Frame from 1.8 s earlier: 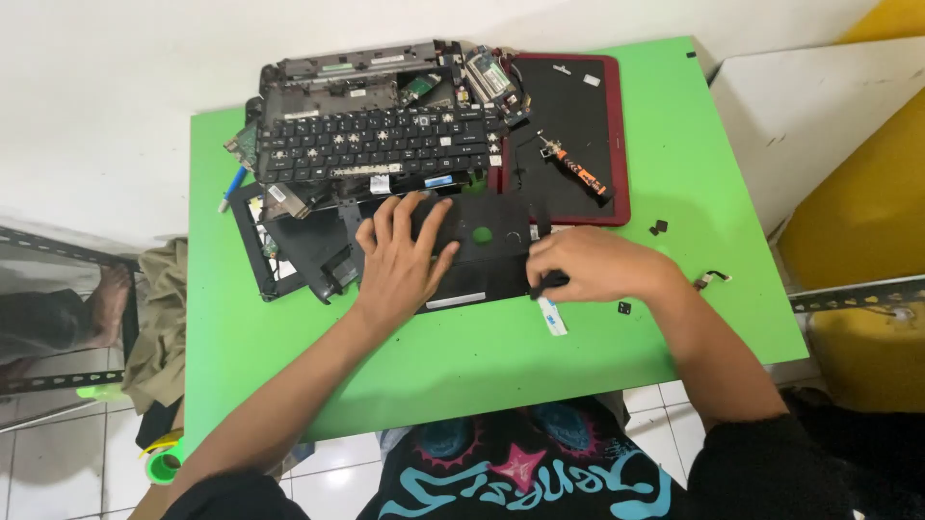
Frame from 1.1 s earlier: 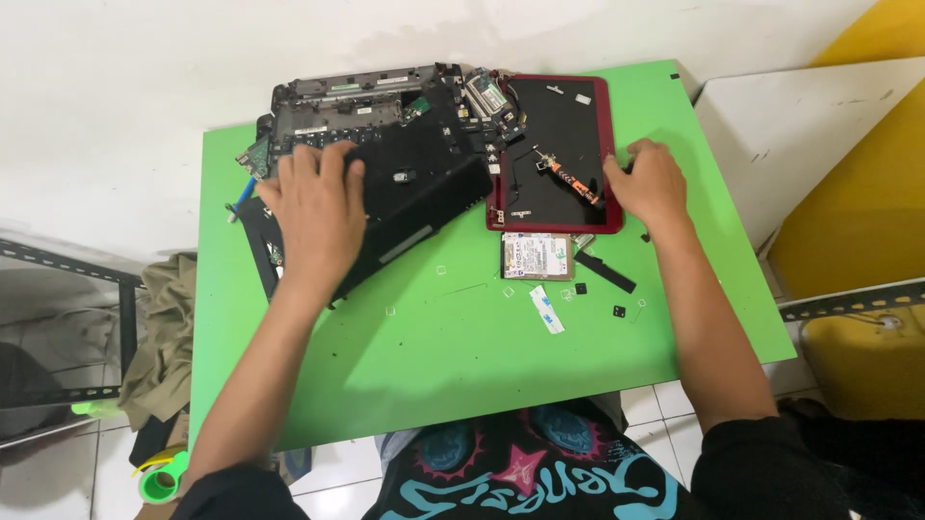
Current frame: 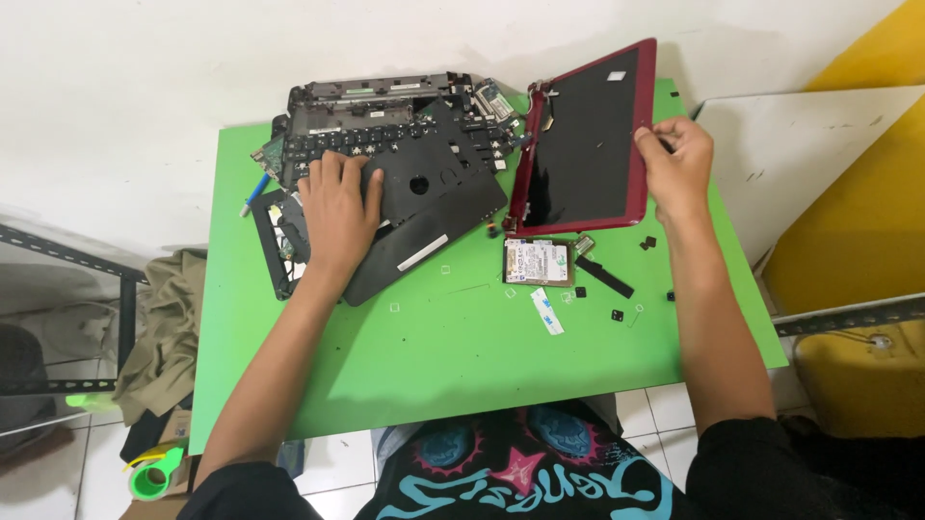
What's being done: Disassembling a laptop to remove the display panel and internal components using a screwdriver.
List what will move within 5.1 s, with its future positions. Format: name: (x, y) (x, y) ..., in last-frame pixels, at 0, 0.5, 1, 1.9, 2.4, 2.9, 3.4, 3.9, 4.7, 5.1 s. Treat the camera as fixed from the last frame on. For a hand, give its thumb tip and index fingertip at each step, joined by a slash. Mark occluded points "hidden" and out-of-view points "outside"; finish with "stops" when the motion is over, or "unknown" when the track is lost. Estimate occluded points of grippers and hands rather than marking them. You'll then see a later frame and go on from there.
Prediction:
red-framed laptop display panel: (585, 144) (600, 131) (605, 136) (589, 130) (459, 172) (478, 209) (487, 208) (502, 192) stops
black laptop casing panel: (412, 205) (416, 212) (419, 212) (414, 213) (368, 233) stops
small black handheld part: (666, 143) (682, 142) (687, 145) (713, 189) (595, 193) hidden hidden hidden hidden hidden
left hand: (377, 172)/(364, 169) (385, 180)/(378, 161) (397, 192)/(385, 160) (397, 200)/(396, 178) (378, 198)/(383, 180) (352, 228)/(355, 246) (370, 238)/(374, 246) (389, 207)/(391, 194) (421, 339)/(374, 327) (397, 314)/(394, 325)
right hand: (642, 130)/(652, 130) (656, 120)/(664, 128) (659, 122)/(670, 134) (673, 147)/(693, 154) (555, 176)/(556, 175) (554, 187)/(553, 185) (558, 184)/(557, 182) (572, 174)/(572, 177) stops

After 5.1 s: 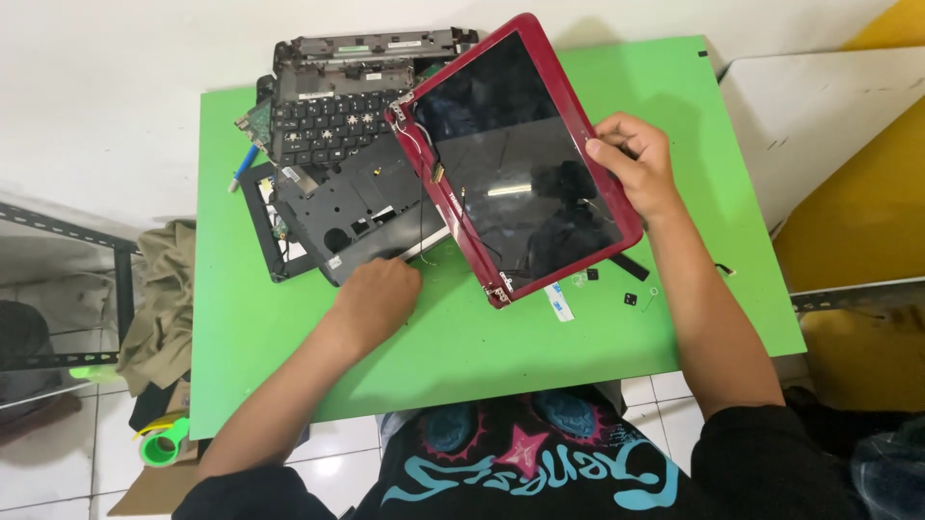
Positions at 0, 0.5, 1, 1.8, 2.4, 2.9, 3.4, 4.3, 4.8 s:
red-framed laptop display panel: (515, 160) (511, 160) (507, 162) (510, 165) (560, 108) (539, 126) (536, 124) (544, 119) (519, 153)
black laptop casing panel: (367, 211) (367, 211) (367, 211) (367, 211) (367, 211) (394, 227) (403, 230) (377, 157) (354, 114)
left hand: (397, 292)/(394, 303) (418, 290)/(421, 293) (442, 305)/(451, 276) (453, 313)/(456, 304) (483, 367)/(478, 289) (445, 299)/(467, 289) (427, 243)/(386, 161) (376, 112)/(363, 75) (381, 74)/(376, 47)
right hand: (586, 143)/(588, 141) (584, 145)/(586, 146) (579, 146)/(581, 146) (583, 146)/(581, 141) (652, 103)/(652, 113) (622, 114)/(624, 120) (621, 114)/(623, 122) (644, 107)/(645, 115) (598, 128)/(598, 137)

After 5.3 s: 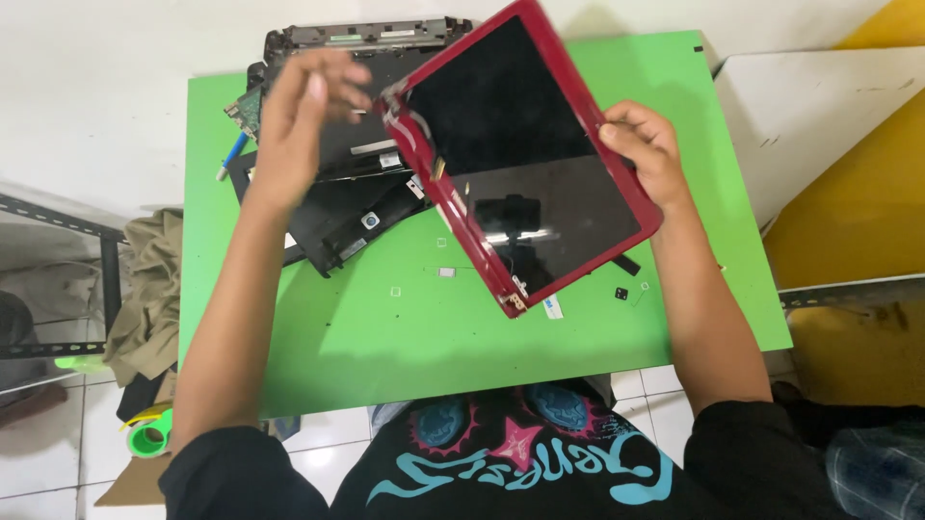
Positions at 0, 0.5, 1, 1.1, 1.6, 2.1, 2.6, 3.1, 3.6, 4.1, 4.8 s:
red-framed laptop display panel: (520, 162) (486, 214) (429, 188) (423, 187) (406, 164) (457, 125) (452, 141) (455, 144) (450, 146) (452, 151) (461, 127)
hard drive with white label: (548, 246) (548, 246) (548, 246) (548, 246) (548, 246) (548, 246) (548, 246) (543, 238) (541, 246) (544, 250) (520, 249)
small black handheld part: hidden hidden (574, 162) (571, 165) (550, 182) (583, 162) (584, 163) (590, 166) (583, 168) (591, 173) hidden
left hand: (322, 79)/(349, 60) (375, 153)/(364, 115) (300, 165)/(292, 120) (293, 175)/(278, 135) (307, 174)/(260, 121) (415, 241)/(420, 246) (481, 269)/(485, 260) (529, 264)/(517, 224) (524, 229)/(526, 212) (524, 243)/(515, 227) (510, 236)/(512, 233)
right hand: (603, 128)/(601, 131) (554, 166)/(549, 163) (591, 101)/(530, 135) (592, 116)/(539, 153) (532, 144)/(528, 153) (570, 117)/(563, 134) (574, 124)/(567, 132) (581, 120)/(568, 139) (574, 123)/(550, 127) (581, 128)/(560, 139) (589, 120)/(578, 143)

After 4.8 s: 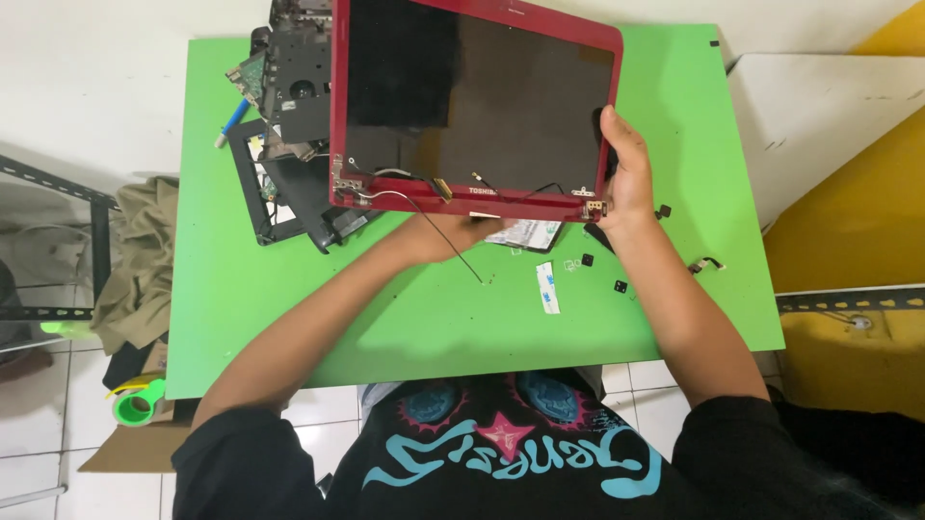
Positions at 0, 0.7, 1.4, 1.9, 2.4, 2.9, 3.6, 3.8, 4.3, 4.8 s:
red-framed laptop display panel: (471, 104) (486, 103) (444, 132) (432, 143) (429, 166) (409, 182) (395, 189) (393, 182) (382, 177) (386, 171)
hard drive with white label: (525, 233) (411, 233) hidden hidden (247, 175) (359, 49) stops
small black handheld part: hidden hidden (575, 177) (561, 173) (547, 169) (534, 165) (526, 164) (526, 148) (535, 196) (466, 194)
left hand: (514, 220)/(515, 218) (394, 205)/(375, 216) (335, 139)/(332, 127) (314, 163)/(304, 113) (209, 156)/(193, 109) (305, 42)/(305, 24) (461, 267)/(481, 187) (464, 255)/(479, 189) (468, 241)/(480, 173) (465, 236)/(459, 172)
right hand: (603, 104)/(590, 127) (613, 98)/(597, 114) (563, 129)/(554, 143) (556, 133)/(545, 142) (540, 136)/(525, 146) (512, 147)/(495, 156) (498, 149)/(502, 165) (499, 140)/(504, 140) (535, 202)/(516, 166) (471, 209)/(481, 192)

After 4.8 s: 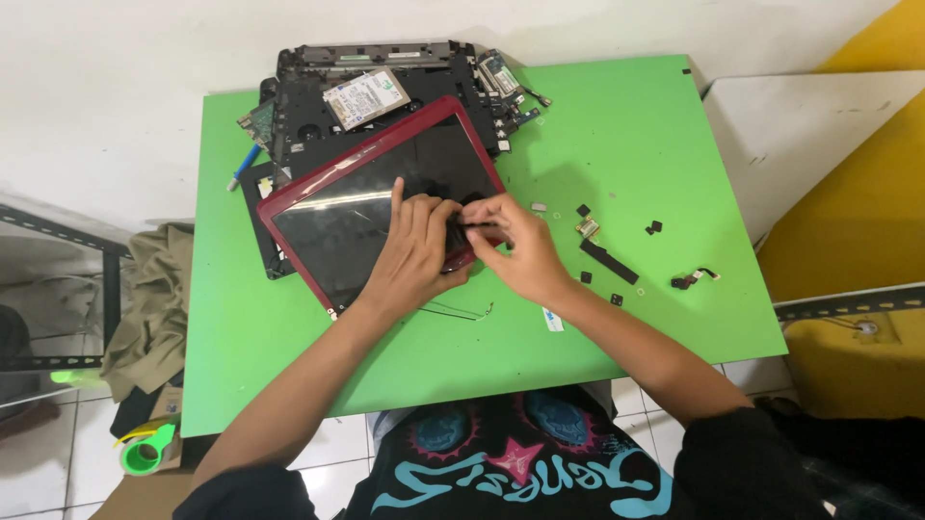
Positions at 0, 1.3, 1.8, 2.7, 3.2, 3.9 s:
red-framed laptop display panel: (389, 208) (383, 199) (377, 197) (375, 202) (371, 199) (369, 207)
small black handheld part: (465, 225) (436, 221) (432, 224) (430, 221) (436, 226) (404, 223)
white and blue sticker strip: (554, 319) (554, 319) (564, 234) (586, 245) stops
left hand: (466, 265)/(457, 205) (465, 253)/(437, 200) (460, 251)/(435, 200) (459, 254)/(434, 198) (454, 247)/(438, 201) (420, 223)/(414, 201)
right hand: (470, 238)/(479, 222) (554, 284)/(544, 264) (556, 258)/(538, 245) (503, 273)/(504, 229) (463, 308)/(446, 282) (451, 237)/(448, 236)

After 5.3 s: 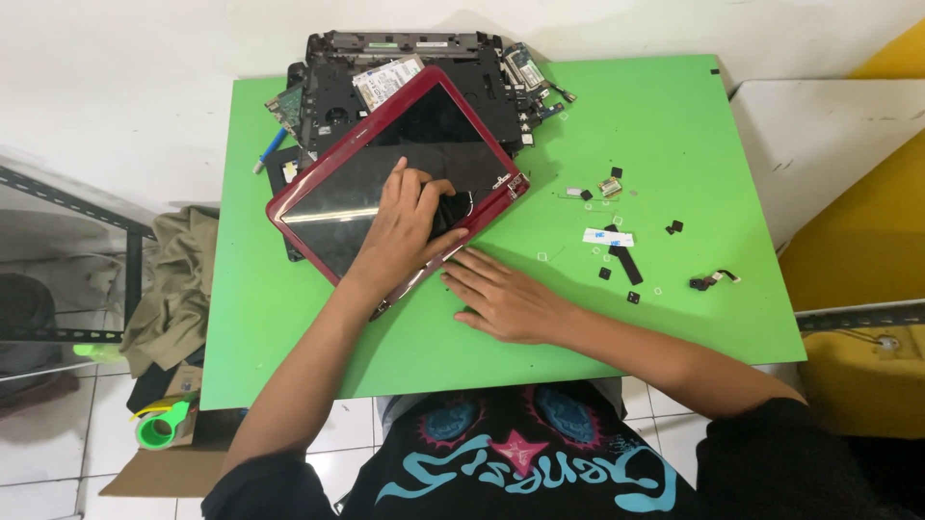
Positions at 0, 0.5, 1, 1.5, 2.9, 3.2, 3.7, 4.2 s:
right hand: (452, 322)/(440, 281) (445, 323)/(426, 288) (526, 247)/(546, 205) (501, 217)/(509, 182) (544, 204)/(556, 171) (563, 216)/(576, 180) (607, 215)/(595, 209) (606, 189)/(608, 182)

